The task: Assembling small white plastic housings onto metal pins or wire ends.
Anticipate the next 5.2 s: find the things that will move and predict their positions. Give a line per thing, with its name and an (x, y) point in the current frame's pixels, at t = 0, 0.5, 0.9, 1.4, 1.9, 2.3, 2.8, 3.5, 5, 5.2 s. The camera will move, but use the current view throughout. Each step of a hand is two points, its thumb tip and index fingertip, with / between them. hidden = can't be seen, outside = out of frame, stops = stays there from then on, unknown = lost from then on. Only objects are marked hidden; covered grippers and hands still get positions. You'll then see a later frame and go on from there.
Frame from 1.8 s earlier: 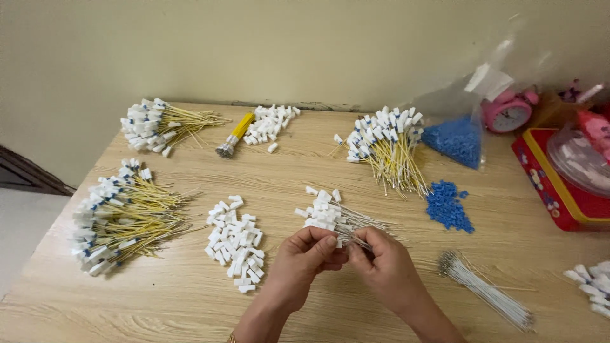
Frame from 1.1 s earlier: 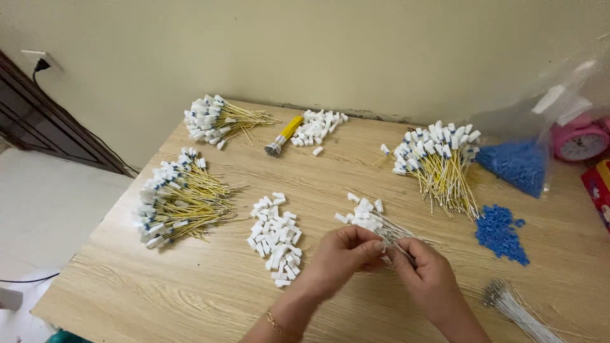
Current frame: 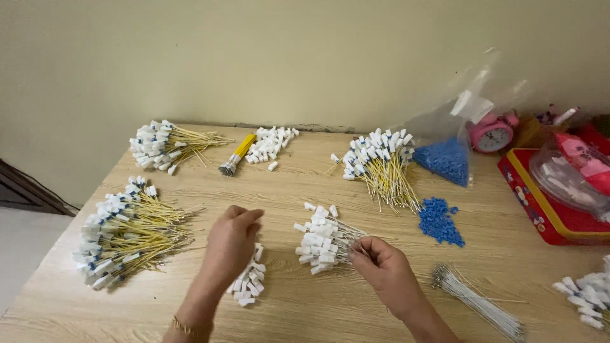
small bunch of white wires: (364, 252) (361, 259) (353, 258) (356, 254) (356, 254) (352, 253) (346, 245) (361, 246) (355, 256) (355, 257)
left hand: (255, 223)/(261, 213) (316, 241)/(317, 237) (321, 245)/(323, 238) (324, 245)/(326, 243) (326, 246)/(327, 244) (329, 244)/(329, 243) (248, 227)/(243, 216) (255, 233)/(251, 229) (318, 257)/(322, 248) (316, 257)/(321, 247)
right hand: (352, 257)/(350, 254) (347, 264)/(346, 261) (343, 266)/(347, 253) (345, 258)/(349, 253) (345, 255)/(346, 253) (344, 257)/(346, 252) (345, 247)/(343, 240) (352, 249)/(350, 245) (344, 263)/(342, 254) (344, 263)/(342, 254)

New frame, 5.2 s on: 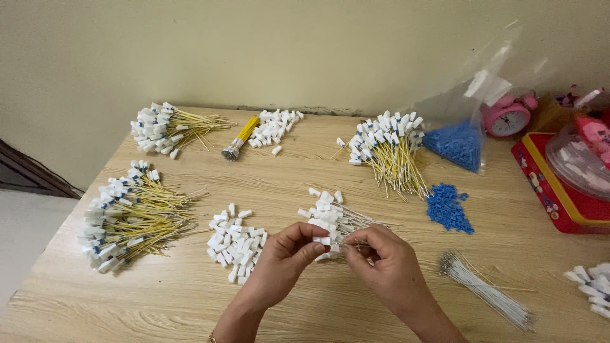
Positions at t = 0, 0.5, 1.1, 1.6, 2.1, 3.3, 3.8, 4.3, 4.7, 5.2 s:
small bunch of white wires: (360, 247) (361, 247) (352, 247) (352, 242) (361, 233) (366, 247) (361, 242) (352, 237) (359, 231) (362, 248)
left hand: (321, 246)/(325, 236) (324, 246)/(328, 239) (330, 248)/(332, 243) (310, 231)/(315, 222) (245, 213)/(239, 210) (326, 241)/(331, 233) (327, 241)/(332, 235) (321, 234)/(324, 222) (270, 245)/(261, 231) (285, 242)/(280, 235)
right hand: (348, 252)/(347, 243) (349, 250)/(347, 243) (343, 251)/(345, 247) (342, 245)/(343, 239) (357, 238)/(353, 221) (353, 247)/(353, 239) (352, 248)/(353, 241) (344, 244)/(345, 237) (354, 243)/(354, 222) (347, 250)/(347, 246)

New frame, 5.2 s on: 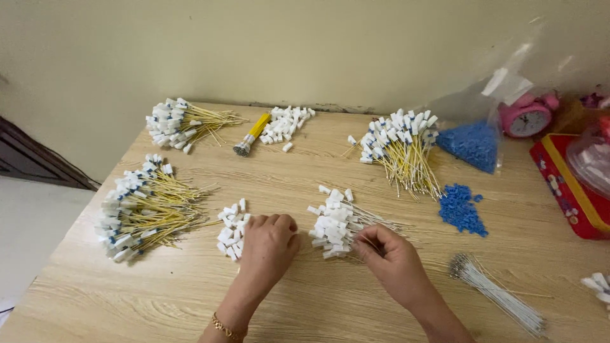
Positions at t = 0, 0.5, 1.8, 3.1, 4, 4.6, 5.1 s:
small bunch of white wires: (372, 245) (369, 246) (367, 251) (367, 230) (372, 244) (370, 246) (368, 247)
white plastic housing: hidden (343, 243) (333, 244) (328, 274) stops
left hand: (296, 237)/(291, 229) (335, 244)/(339, 239) (337, 247)/(342, 239) (280, 238)/(281, 224) (328, 234)/(342, 236) (331, 232)/(343, 238) (337, 232)/(345, 239)
right hand: (357, 246)/(357, 242) (355, 253)/(354, 244) (356, 255)/(356, 249) (360, 239)/(360, 223) (359, 246)/(358, 243) stops

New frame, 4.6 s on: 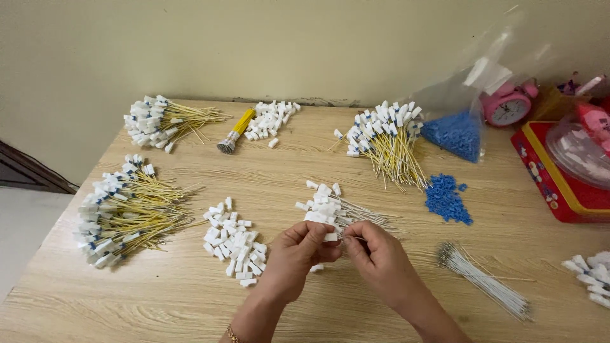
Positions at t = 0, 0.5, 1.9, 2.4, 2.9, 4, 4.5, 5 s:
small bunch of white wires: hidden hidden hidden (534, 242) (542, 249) (354, 255) (352, 264) (346, 264)
white plastic housing: hidden hidden hidden hidden (282, 273) (309, 253) (316, 256) (322, 257)
left hand: (319, 227)/(331, 232) (325, 227)/(333, 234) (255, 247)/(250, 240) unknown
right hand: (346, 241)/(346, 238) (345, 242)/(349, 238) (491, 263)/(496, 262) (540, 249)/(538, 243) (550, 261)/(547, 252) (342, 264)/(339, 256) (334, 272)/(333, 260) (334, 272)/(334, 256)

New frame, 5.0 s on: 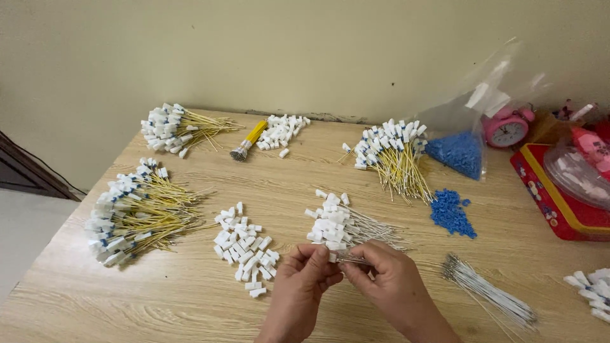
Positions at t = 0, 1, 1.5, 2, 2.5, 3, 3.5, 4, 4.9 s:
small bunch of white wires: (356, 261) (351, 258) (364, 243) (365, 256) (365, 258) (365, 260) (364, 259) (360, 261) (370, 256)
white plastic housing: (333, 256) (336, 257) (324, 274) stops
white plastic housing: hidden hidden hidden hidden (329, 253) (331, 254) (335, 257) (338, 257) (327, 265)
left hand: (320, 250)/(324, 252) (326, 252)/(327, 252) (271, 242)/(263, 242) (278, 237)/(273, 235) (319, 246)/(321, 242) (321, 248)/(323, 246) (326, 252)/(326, 249) (330, 255)/(328, 252) (301, 252)/(300, 242)
right hand: (346, 268)/(345, 254) (345, 266)/(347, 256) (360, 247)/(356, 238) (354, 262)/(352, 255) (353, 263)/(348, 257) (352, 265)/(355, 258) (352, 264)/(353, 256) (351, 265)/(353, 265) (356, 262)/(355, 256)

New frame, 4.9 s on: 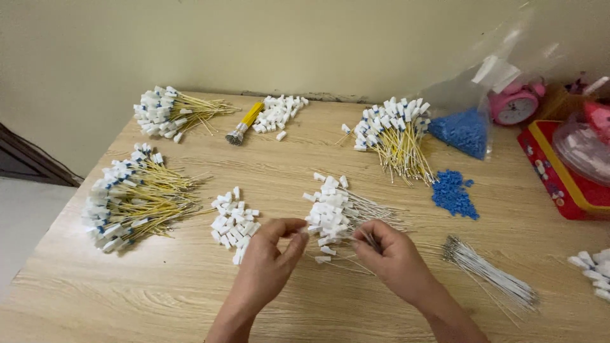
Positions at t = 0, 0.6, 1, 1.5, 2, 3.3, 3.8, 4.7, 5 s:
white plastic housing: (304, 231) (337, 244) (340, 245) (323, 245) (340, 247) (337, 242) (333, 243) (343, 246) (339, 245)
left hand: (301, 237)/(299, 227) (333, 243)/(337, 241) (337, 243)/(342, 244) (319, 248)/(322, 231) (335, 246)/(341, 243) (332, 247)/(341, 233) (324, 245)/(335, 236) (335, 247)/(344, 239) (337, 246)/(345, 238)

